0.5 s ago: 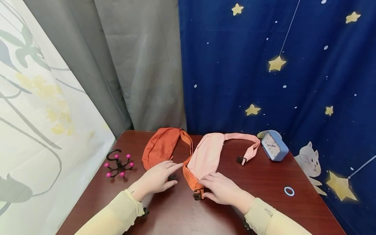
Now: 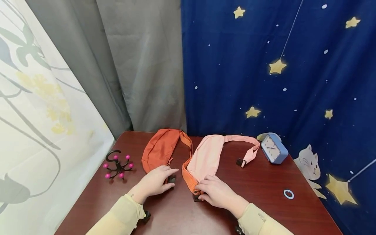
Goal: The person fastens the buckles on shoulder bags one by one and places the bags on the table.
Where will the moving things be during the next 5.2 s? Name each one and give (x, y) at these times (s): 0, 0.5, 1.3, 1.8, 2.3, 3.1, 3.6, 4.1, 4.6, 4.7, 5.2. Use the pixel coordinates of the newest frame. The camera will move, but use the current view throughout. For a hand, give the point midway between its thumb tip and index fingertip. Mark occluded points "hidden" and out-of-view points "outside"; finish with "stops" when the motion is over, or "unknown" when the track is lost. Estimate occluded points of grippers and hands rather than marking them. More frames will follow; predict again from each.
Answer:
right hand: (194, 195) (194, 195) (178, 187) (175, 183) (173, 183) stops

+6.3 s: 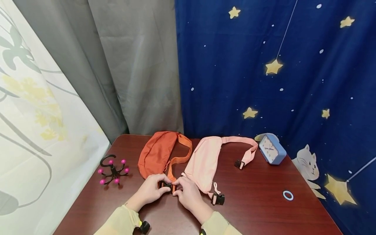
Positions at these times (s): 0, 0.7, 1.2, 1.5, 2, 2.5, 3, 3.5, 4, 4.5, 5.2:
left hand: (167, 188) (167, 188) (167, 188) (167, 188) (167, 188) (168, 184) (178, 186) (203, 199) (209, 199) (216, 199) (215, 201)
right hand: (169, 190) (167, 190) (167, 189) (167, 189) (167, 189) (169, 185) (197, 163) (222, 158) (235, 159) (238, 161) (238, 163)

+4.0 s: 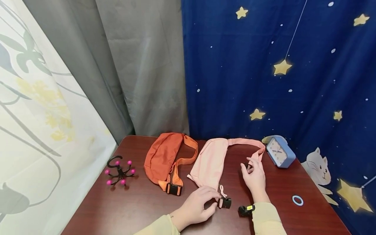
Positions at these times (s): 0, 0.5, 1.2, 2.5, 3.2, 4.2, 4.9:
right hand: (242, 162) (245, 164) (244, 165) (240, 170) (237, 178) (231, 193) (226, 198)

